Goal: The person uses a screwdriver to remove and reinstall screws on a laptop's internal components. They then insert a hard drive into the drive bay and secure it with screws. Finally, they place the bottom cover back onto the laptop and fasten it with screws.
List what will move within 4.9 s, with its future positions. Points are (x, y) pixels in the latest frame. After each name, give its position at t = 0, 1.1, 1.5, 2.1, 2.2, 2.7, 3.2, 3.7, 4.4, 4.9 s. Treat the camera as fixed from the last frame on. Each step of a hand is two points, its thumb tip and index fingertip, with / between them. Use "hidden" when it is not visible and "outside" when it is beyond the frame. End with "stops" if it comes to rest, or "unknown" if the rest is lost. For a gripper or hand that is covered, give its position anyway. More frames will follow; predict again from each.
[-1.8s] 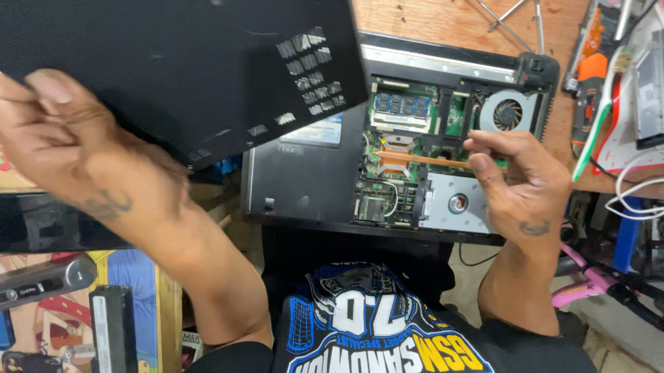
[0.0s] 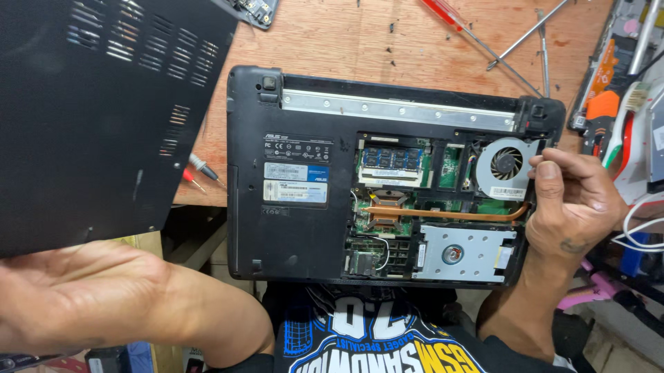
black laptop bottom cover: (73, 104) (191, 79) (248, 48) (268, 33) (275, 38) (320, 76) (417, 131) (493, 191) (469, 240) (471, 180)
left hand: outside (85, 193)/(118, 216) (130, 139)/(147, 168) (188, 109)/(192, 134) (192, 114)/(196, 138) (220, 170)/(215, 189) (314, 178)/(307, 164) (393, 260)/(382, 169) (370, 228)/(371, 181) (304, 231)/(301, 193)
right hand: (545, 160)/(551, 154) (559, 179)/(569, 166) (525, 181)/(532, 169) (529, 186)/(528, 182) (533, 185)/(530, 180) (602, 187)/(602, 167) (533, 222)/(545, 178) (510, 260)/(522, 228) (573, 304)/(585, 247) (545, 257)/(566, 221)

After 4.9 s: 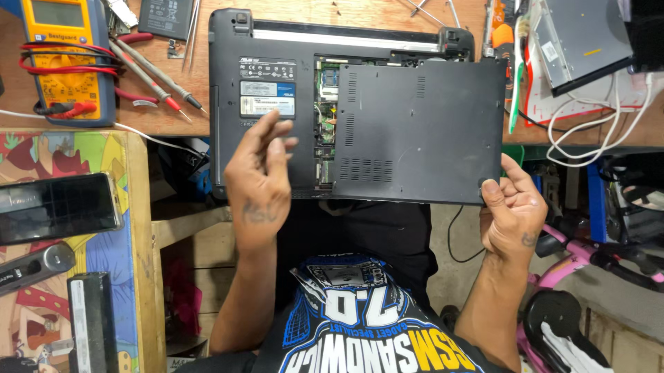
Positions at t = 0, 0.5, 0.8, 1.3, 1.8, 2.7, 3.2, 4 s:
black laptop bottom cover: (419, 132) (394, 126) (383, 120) (382, 123) (395, 120) (389, 127) (388, 122) (383, 119)
left hand: (277, 141)/(274, 112) (287, 182)/(282, 162) (310, 196)/(299, 171) (315, 193)/(307, 178) (315, 192)/(305, 172) (320, 192)/(306, 167) (319, 189)/(309, 169) (328, 178)/(321, 158)
right hand: (487, 182)/(500, 156) (460, 173)/(477, 145) (456, 172)/(479, 145) (439, 177)/(465, 142) (436, 180)/(464, 147) (428, 186)/(460, 153) (470, 172)/(459, 159) (456, 177)/(445, 170)

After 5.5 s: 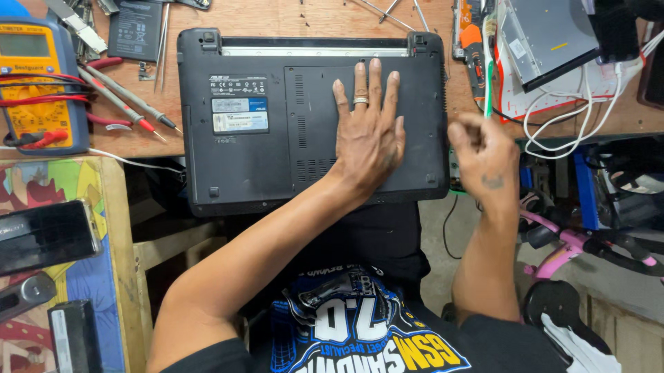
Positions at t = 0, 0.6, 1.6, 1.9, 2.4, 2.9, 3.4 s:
left hand: (398, 119)/(388, 70) (403, 121)/(391, 75) (407, 126)/(389, 74) (405, 126)/(388, 74) (422, 140)/(410, 80) (421, 139)/(410, 81) (378, 102)/(362, 51)
right hand: (454, 131)/(462, 123) (430, 68)/(432, 45) (435, 108)/(432, 62) (433, 120)/(433, 58) (431, 118)/(424, 61) (431, 117)/(433, 73) (446, 105)/(439, 83)

